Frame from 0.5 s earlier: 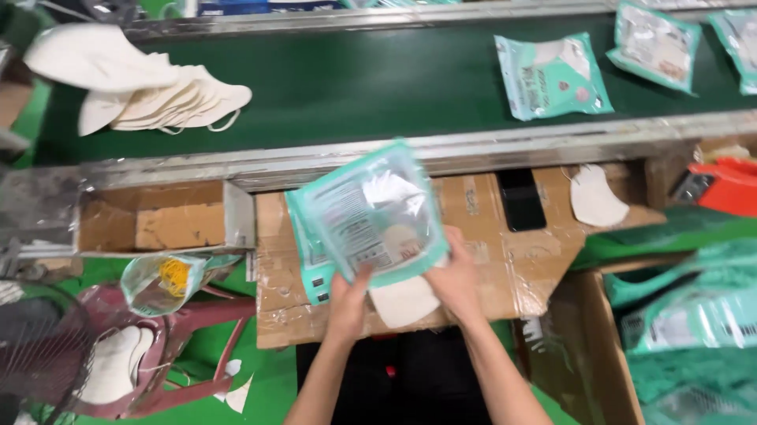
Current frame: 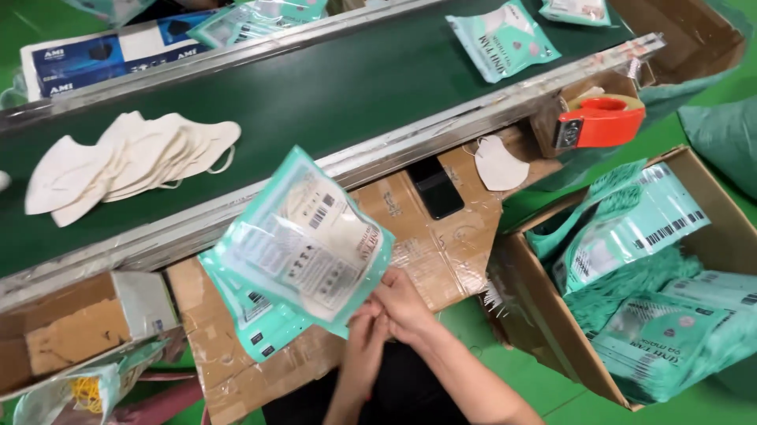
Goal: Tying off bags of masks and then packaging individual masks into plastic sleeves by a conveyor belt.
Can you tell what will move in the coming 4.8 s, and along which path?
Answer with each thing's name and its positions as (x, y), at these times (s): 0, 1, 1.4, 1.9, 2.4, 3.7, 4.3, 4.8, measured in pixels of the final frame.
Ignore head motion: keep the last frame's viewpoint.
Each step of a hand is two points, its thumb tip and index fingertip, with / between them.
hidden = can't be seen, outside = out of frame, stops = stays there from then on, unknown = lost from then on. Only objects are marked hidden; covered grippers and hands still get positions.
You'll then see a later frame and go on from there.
teal plastic pouch filled with masks: (310, 240) (374, 311) (368, 319) (375, 317) (271, 136) (341, 50) (355, 6) (376, 68)
teal plastic pouch filled with masks: hidden hidden (275, 63) (275, 63) (275, 63) (275, 63) (306, 34) (299, 82)
stack of empty teal plastic sleeves: (251, 309) (251, 309) (251, 309) (251, 309) (251, 309) (251, 309) (251, 309) (259, 293)
left hand: (377, 320)/(374, 307) (329, 308)/(327, 303) (341, 303)/(337, 301) (367, 316)/(367, 307) (210, 182)/(214, 175) (286, 122)/(223, 87) (312, 111)/(292, 86) unknown
right hand: (367, 289)/(354, 279) (403, 263)/(401, 261) (388, 296)/(391, 290) (387, 311)/(384, 300) (573, 174)/(581, 152) (621, 172)/(611, 139) (387, 93)/(378, 62) (359, 211)/(357, 202)

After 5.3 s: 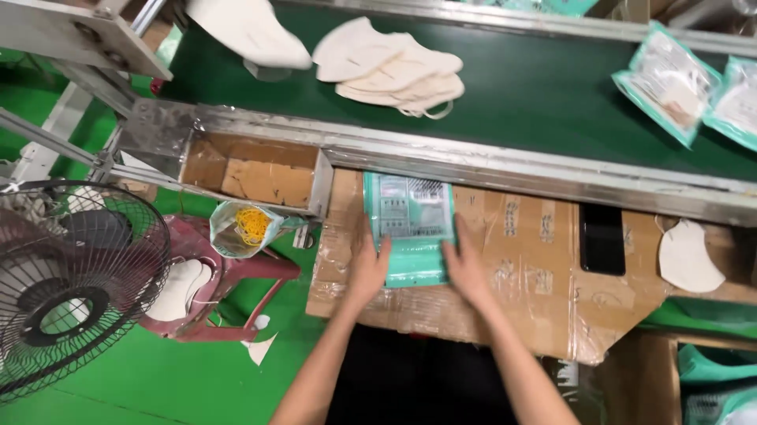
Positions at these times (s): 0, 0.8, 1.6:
stack of empty teal plastic sleeves: (410, 228) (424, 205) (424, 205)
stack of white folded masks: (388, 67) (625, 237) (561, 264)
left hand: (383, 238)/(359, 214) (502, 240)/(548, 231) (478, 285)/(469, 241)
right hand: (450, 239)/(463, 215) (560, 266)/(611, 230) (517, 284)/(565, 232)

